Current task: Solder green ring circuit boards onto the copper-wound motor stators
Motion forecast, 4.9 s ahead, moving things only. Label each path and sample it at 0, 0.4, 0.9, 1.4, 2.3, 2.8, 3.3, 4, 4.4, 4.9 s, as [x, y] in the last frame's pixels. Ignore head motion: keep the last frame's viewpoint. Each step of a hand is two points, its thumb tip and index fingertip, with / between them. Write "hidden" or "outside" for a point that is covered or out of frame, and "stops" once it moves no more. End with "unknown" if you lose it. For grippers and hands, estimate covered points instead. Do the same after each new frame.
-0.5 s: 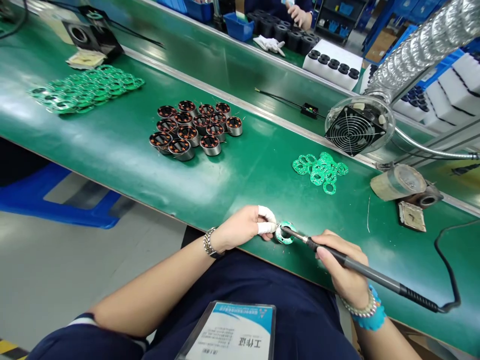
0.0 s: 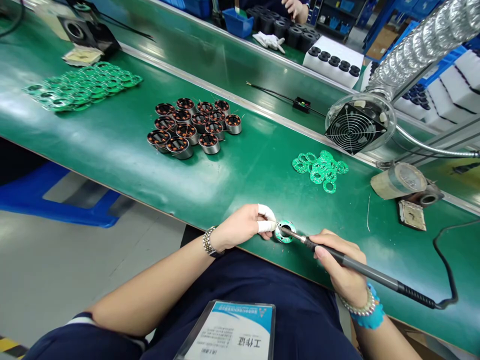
soldering iron: [347, 261] [316, 242] [312, 248] [303, 249] [353, 269] [350, 266] [353, 266] [316, 250] [319, 257] [332, 270]
stator with green ring board: [284, 232] [285, 233] [288, 235] [284, 236] [287, 235] [287, 234] [286, 234] [292, 237] stops
left hand: [278, 227]/[277, 229] [279, 227]/[276, 227] [282, 243]/[280, 242] [282, 241]/[279, 239] [279, 236]/[277, 238] [279, 236]/[277, 238] [278, 235]/[276, 238] [274, 244]/[274, 244] [290, 244]/[284, 243] [285, 242]/[281, 242]
right hand: [317, 249]/[309, 243] [295, 243]/[289, 225] [291, 245]/[292, 224] [288, 240]/[278, 234] [320, 257]/[313, 251] [318, 255]/[311, 250] [322, 255]/[316, 246] [293, 247]/[297, 228] [297, 248]/[299, 235] [312, 255]/[306, 252]

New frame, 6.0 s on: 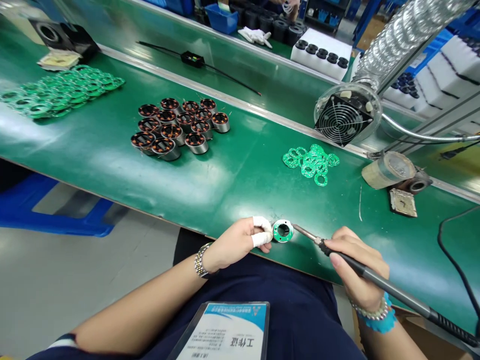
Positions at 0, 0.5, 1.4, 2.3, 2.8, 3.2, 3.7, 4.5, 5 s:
soldering iron: [361, 269] [417, 201] [306, 242] [304, 242] [305, 243] [305, 243] [307, 238] stops
left hand: [273, 238]/[270, 240] [276, 239]/[271, 243] [266, 236]/[272, 227] [268, 235]/[270, 232] [272, 231]/[269, 235] [260, 249]/[276, 239] [265, 227]/[272, 225] [273, 228]/[271, 228] [280, 224]/[274, 221]
right hand: [328, 257]/[321, 248] [411, 195]/[404, 175] [283, 241]/[287, 222] stops

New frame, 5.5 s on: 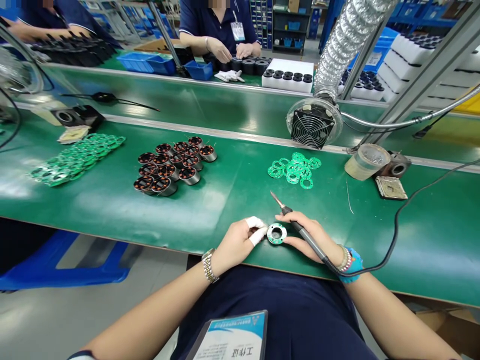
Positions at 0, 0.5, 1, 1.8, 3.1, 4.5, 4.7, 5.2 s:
soldering iron: [304, 233] [296, 243] [297, 244] [298, 242] [316, 196] [331, 187] [325, 190] [312, 238]
stator with green ring board: [276, 235] [278, 234] [280, 231] [279, 230] [273, 168] [208, 127] stops
copper-wound stator: [208, 153] [208, 153] [208, 153] [208, 153] [208, 153] [208, 153] [209, 154] [249, 207]
green ring circuit board: hidden hidden hidden hidden [307, 183] [315, 177] [314, 178] [302, 228]
left hand: [267, 230]/[266, 235] [266, 227]/[263, 240] [268, 229]/[265, 234] [270, 233]/[267, 232] [275, 193]/[273, 183] [284, 166]/[285, 150] [228, 151]/[222, 141] [260, 213]/[252, 210]
right hand: [282, 241]/[279, 221] [278, 244]/[275, 228] [278, 245]/[275, 229] [277, 246]/[276, 228] [307, 190]/[307, 176] [319, 180]/[329, 168] [314, 184]/[322, 172] [299, 235]/[301, 219]

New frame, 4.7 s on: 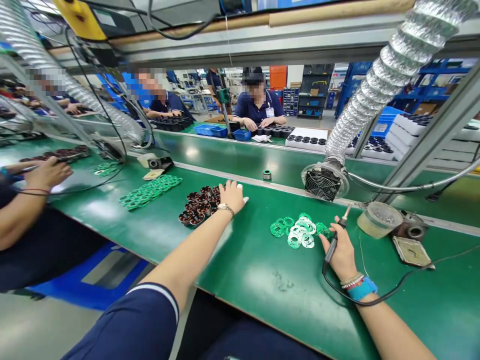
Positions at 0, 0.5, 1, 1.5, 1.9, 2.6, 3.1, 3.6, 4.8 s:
soldering iron: [333, 244] [318, 297] [309, 303] [310, 314] [303, 314] [349, 326] [345, 322] [346, 323] [401, 261]
copper-wound stator: [235, 198] [260, 251] [265, 282] [267, 285] [271, 299] [274, 287] stops
green ring circuit board: [323, 230] [309, 283] [299, 287] [295, 298] [290, 302] [297, 298] stops
left hand: [251, 198]/[248, 189] [269, 259]/[262, 254] [253, 297]/[267, 262] [273, 305]/[268, 277] [273, 309]/[277, 289] [277, 298]/[281, 281] stops
right hand: [322, 236]/[329, 225] [305, 291]/[307, 272] [300, 298]/[296, 281] [292, 306]/[292, 293] [291, 301]/[286, 293] [323, 312]/[317, 305] [321, 313]/[314, 306] [321, 312]/[314, 305] [385, 246]/[374, 234]

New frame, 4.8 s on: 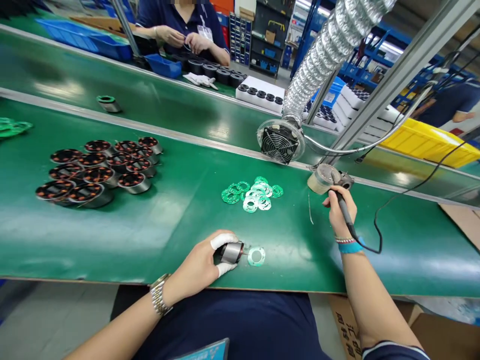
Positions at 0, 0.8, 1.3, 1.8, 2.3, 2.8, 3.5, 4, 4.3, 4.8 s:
soldering iron: [343, 207] [279, 251] [275, 245] [265, 237] [248, 243] [263, 239] [263, 242] [262, 241] [265, 239] [253, 254]
green ring circuit board: [257, 256] [255, 242] [253, 242] [246, 237] [230, 252] [229, 252] [228, 254] [228, 253] [231, 253] [232, 253]
left hand: [236, 260]/[240, 244] [231, 266]/[229, 241] [233, 265]/[230, 240] [233, 265]/[230, 240] [230, 264]/[224, 245] [226, 265]/[229, 257] [224, 266]/[227, 257] [224, 266]/[226, 257] [230, 268]/[230, 258] [216, 254]/[218, 254]
right hand: [333, 197]/[325, 189] [262, 244]/[258, 234] [250, 257]/[257, 230] [239, 249]/[247, 219] [225, 269]/[221, 240] [239, 249]/[235, 232] [240, 247]/[241, 230] [240, 243]/[239, 225] [240, 241]/[241, 225] [231, 263]/[227, 242]

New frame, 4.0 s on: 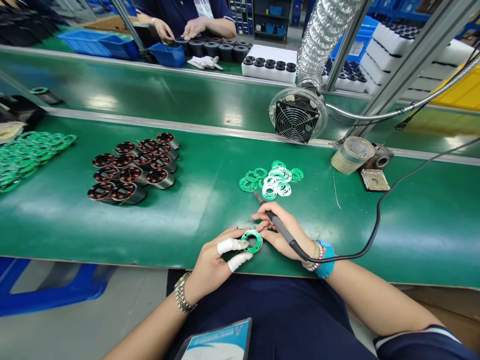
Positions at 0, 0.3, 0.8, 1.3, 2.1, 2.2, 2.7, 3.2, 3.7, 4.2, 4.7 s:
soldering iron: [284, 231] [287, 229] [276, 246] [275, 245] [276, 244] [275, 245] [297, 262] [300, 259] [299, 254] [278, 253] [277, 257]
left hand: [248, 255]/[249, 247] [253, 258]/[253, 248] [239, 245]/[241, 244] [243, 241]/[245, 238] [240, 242]/[240, 247] [240, 242]/[240, 248] [241, 241]/[240, 247] [240, 239]/[240, 247] [241, 240]/[240, 246] [244, 256]/[246, 253] [246, 247]/[245, 246]
right hand: [261, 233]/[259, 215] [261, 232]/[260, 215] [254, 254]/[248, 233] [255, 255]/[247, 234] [255, 255]/[248, 235] [255, 254]/[248, 234] [273, 256]/[259, 245] [276, 256]/[262, 252] [274, 247]/[262, 239] [259, 255]/[251, 235] [258, 256]/[254, 238]

